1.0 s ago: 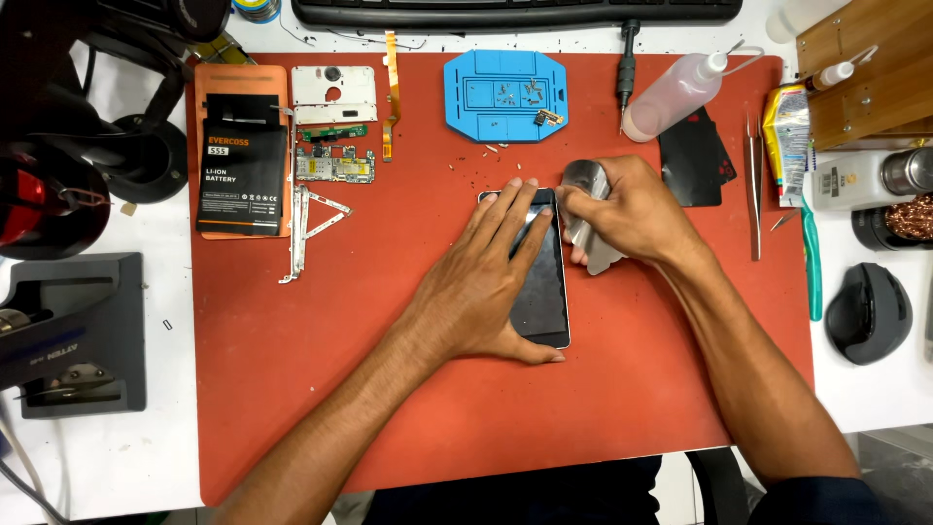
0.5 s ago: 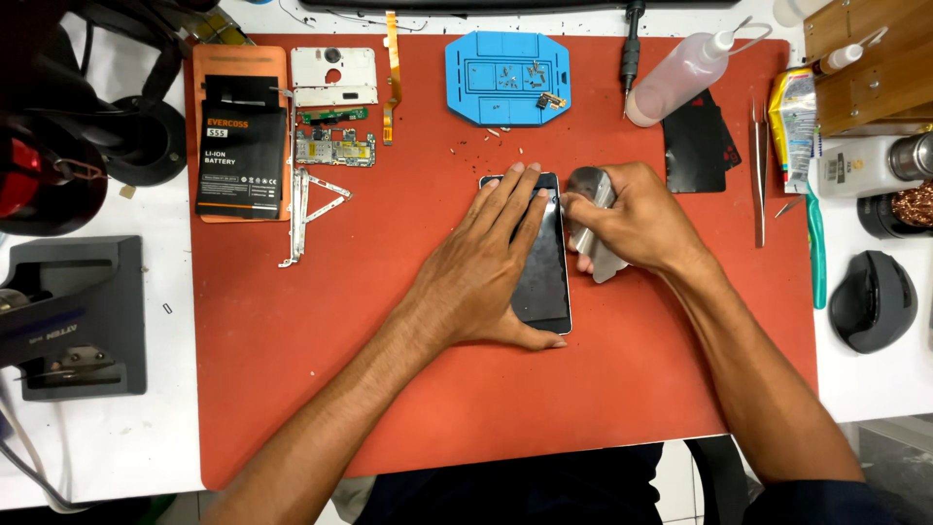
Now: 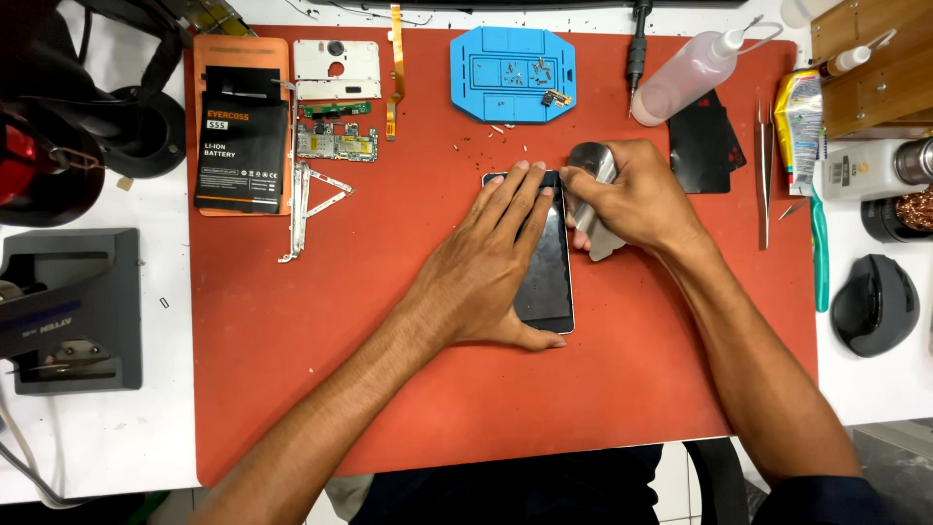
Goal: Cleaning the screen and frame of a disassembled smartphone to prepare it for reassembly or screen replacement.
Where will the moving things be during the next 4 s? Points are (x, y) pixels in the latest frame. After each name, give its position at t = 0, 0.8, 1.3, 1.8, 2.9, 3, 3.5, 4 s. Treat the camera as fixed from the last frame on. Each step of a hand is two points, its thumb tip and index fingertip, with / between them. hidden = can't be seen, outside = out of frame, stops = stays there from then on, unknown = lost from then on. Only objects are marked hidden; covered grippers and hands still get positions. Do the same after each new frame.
flat metal pry tool: (592, 201) (597, 244) (604, 318) (605, 340) (601, 318) (599, 295) (600, 296) (590, 200)
right hand: (559, 170)/(586, 200) (565, 221)/(592, 245) (570, 294)/(592, 323) (573, 316)/(601, 345) (569, 291)/(594, 329) (569, 267)/(584, 309) (567, 268)/(592, 298) (556, 166)/(574, 198)

